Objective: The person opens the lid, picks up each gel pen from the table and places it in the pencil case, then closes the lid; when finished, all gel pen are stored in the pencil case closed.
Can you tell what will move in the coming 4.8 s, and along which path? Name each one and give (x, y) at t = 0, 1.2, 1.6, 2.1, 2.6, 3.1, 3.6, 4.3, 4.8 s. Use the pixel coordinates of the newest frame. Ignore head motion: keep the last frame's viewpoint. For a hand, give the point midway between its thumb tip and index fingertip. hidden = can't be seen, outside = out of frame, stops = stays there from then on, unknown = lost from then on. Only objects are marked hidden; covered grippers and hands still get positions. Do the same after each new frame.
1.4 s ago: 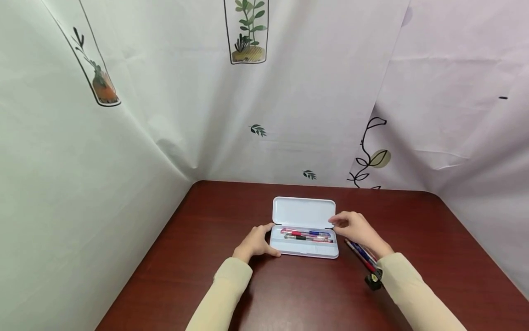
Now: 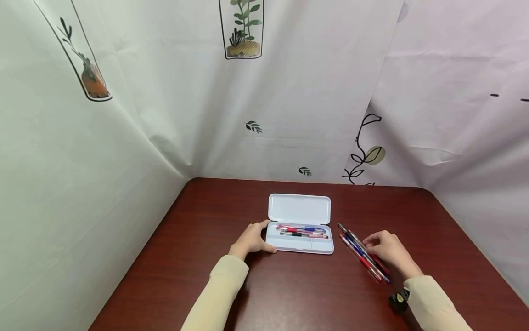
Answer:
red gel pen: (370, 253) (350, 234) (333, 229) (314, 230) (302, 231) (304, 235) stops
right hand: (366, 251) (348, 235) (331, 232) (313, 233) (301, 237) (306, 232) (322, 232) (347, 239) (357, 246)

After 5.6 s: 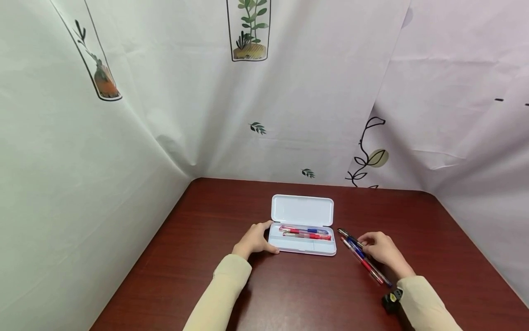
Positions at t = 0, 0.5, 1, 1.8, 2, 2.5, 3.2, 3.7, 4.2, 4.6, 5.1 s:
black gel pen: (358, 245) (351, 236) (334, 229) (309, 230) (306, 233) stops
right hand: (361, 248) (351, 242) (336, 235) (310, 234) (306, 234) (313, 232) (336, 238) (355, 248) (364, 259) (365, 261) (365, 254)

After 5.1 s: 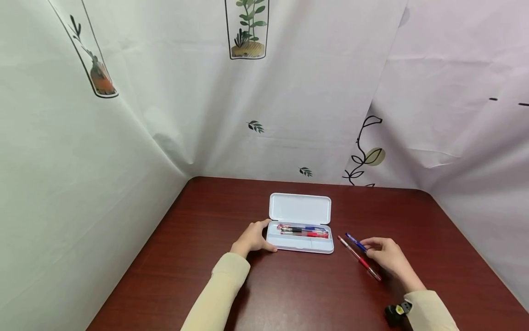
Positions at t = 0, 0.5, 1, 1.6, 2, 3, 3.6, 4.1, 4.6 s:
blue gel pen: (367, 250) (359, 242) (340, 234) (314, 229) (303, 228) stops
right hand: (362, 252) (353, 243) (334, 236) (309, 232) (299, 231) (327, 226) (344, 238) (352, 254) (356, 260)

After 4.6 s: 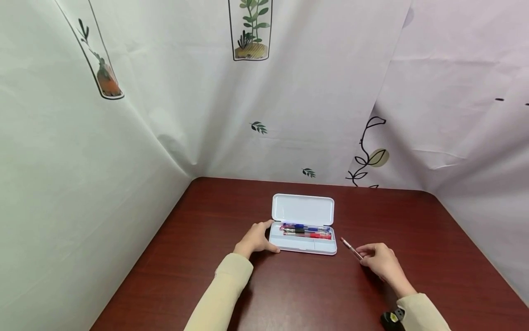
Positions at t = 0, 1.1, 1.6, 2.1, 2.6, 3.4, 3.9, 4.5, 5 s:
red gel pen: (363, 259) (342, 239) (321, 228) (305, 230) (307, 231) (307, 231) (307, 231) (307, 231) hidden
pale blue pencil case lid: (303, 210) (303, 210) (303, 210) (303, 210) (303, 210) (303, 210) (302, 210) (302, 218) (300, 231)
right hand: (359, 261) (337, 240) (319, 231) (305, 233) (310, 220) (309, 195) (303, 199) (303, 218) (302, 241)

